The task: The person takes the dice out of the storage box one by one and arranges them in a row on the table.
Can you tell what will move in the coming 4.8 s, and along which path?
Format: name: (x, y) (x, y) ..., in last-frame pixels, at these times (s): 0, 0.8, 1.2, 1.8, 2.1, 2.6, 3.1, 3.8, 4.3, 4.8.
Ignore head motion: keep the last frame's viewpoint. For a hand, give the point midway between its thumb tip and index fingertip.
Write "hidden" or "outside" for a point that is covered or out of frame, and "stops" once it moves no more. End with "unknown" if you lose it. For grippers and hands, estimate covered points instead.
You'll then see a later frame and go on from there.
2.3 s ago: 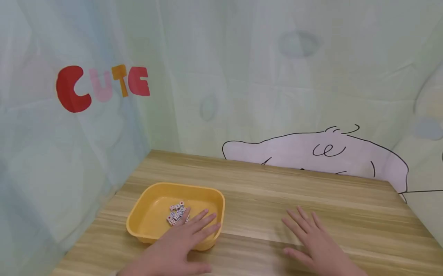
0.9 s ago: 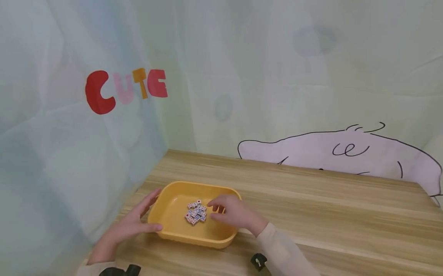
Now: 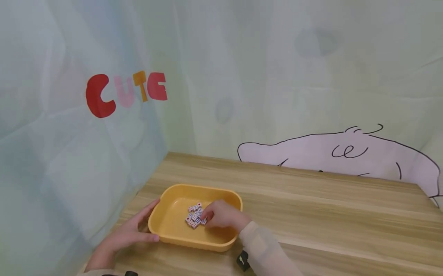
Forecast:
small white die: (204, 222) (206, 217) (235, 203) (251, 218) (250, 222) (248, 224) stops
right hand: (198, 222) (200, 217) (226, 204) (243, 218) (241, 223) (240, 226) (240, 227) (227, 205) (198, 213) (197, 214)

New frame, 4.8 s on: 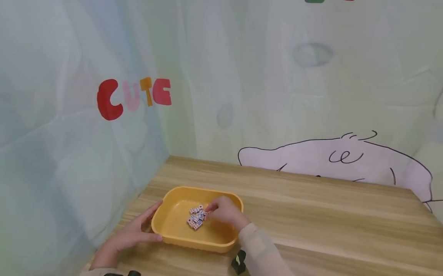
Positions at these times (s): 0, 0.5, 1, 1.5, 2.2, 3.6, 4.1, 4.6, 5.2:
small white die: (207, 216) (207, 217) (208, 217) (215, 209) (253, 213) (255, 227) stops
right hand: (199, 215) (200, 219) (201, 219) (208, 210) (244, 213) (248, 229) (247, 225) (224, 211) (194, 221)

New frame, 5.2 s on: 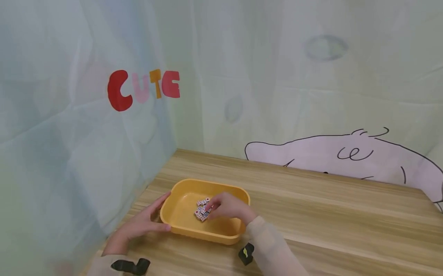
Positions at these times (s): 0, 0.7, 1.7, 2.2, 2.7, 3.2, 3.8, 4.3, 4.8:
small white die: (206, 214) (207, 215) (213, 214) (236, 206) (262, 211) (270, 218) (270, 222) stops
right hand: (201, 213) (199, 217) (205, 215) (227, 207) (252, 212) (261, 220) (260, 223) (258, 223) (242, 200)

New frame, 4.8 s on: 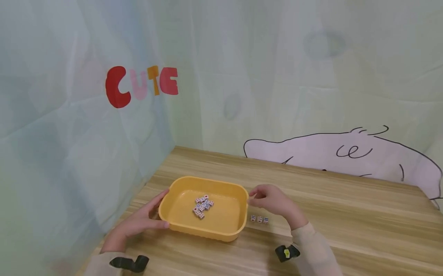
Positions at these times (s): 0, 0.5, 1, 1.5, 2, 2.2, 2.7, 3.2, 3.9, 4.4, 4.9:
small white die: (201, 216) (201, 216) (201, 216) (201, 216) (201, 217) (203, 214) (230, 203) (262, 205) (274, 217) (273, 220) (273, 222)
right hand: (240, 198) (205, 207) (195, 215) (195, 217) (196, 218) (198, 215) (222, 204) (253, 207) (265, 220) stops

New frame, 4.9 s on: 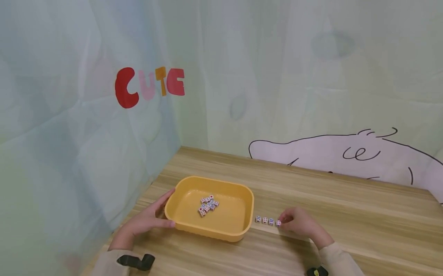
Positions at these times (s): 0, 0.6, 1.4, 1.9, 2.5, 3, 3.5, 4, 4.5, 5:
small white die: (203, 214) (203, 214) (203, 214) (203, 214) (202, 214) (202, 216) (216, 205) (255, 205) (282, 216) (286, 222)
right hand: (270, 224) (257, 202) (206, 205) (194, 210) (197, 214) (197, 216) (209, 206) (246, 206) (273, 218) (278, 224)

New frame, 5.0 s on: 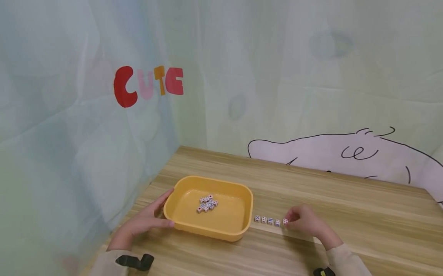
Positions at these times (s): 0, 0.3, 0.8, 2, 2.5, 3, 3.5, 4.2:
small white die: (215, 203) (215, 203) (215, 203) (215, 203) (215, 203) (215, 202) (219, 200) (267, 204)
right hand: (277, 223) (277, 224) (275, 219) (206, 203) (208, 202) (209, 204) (212, 201) (257, 205)

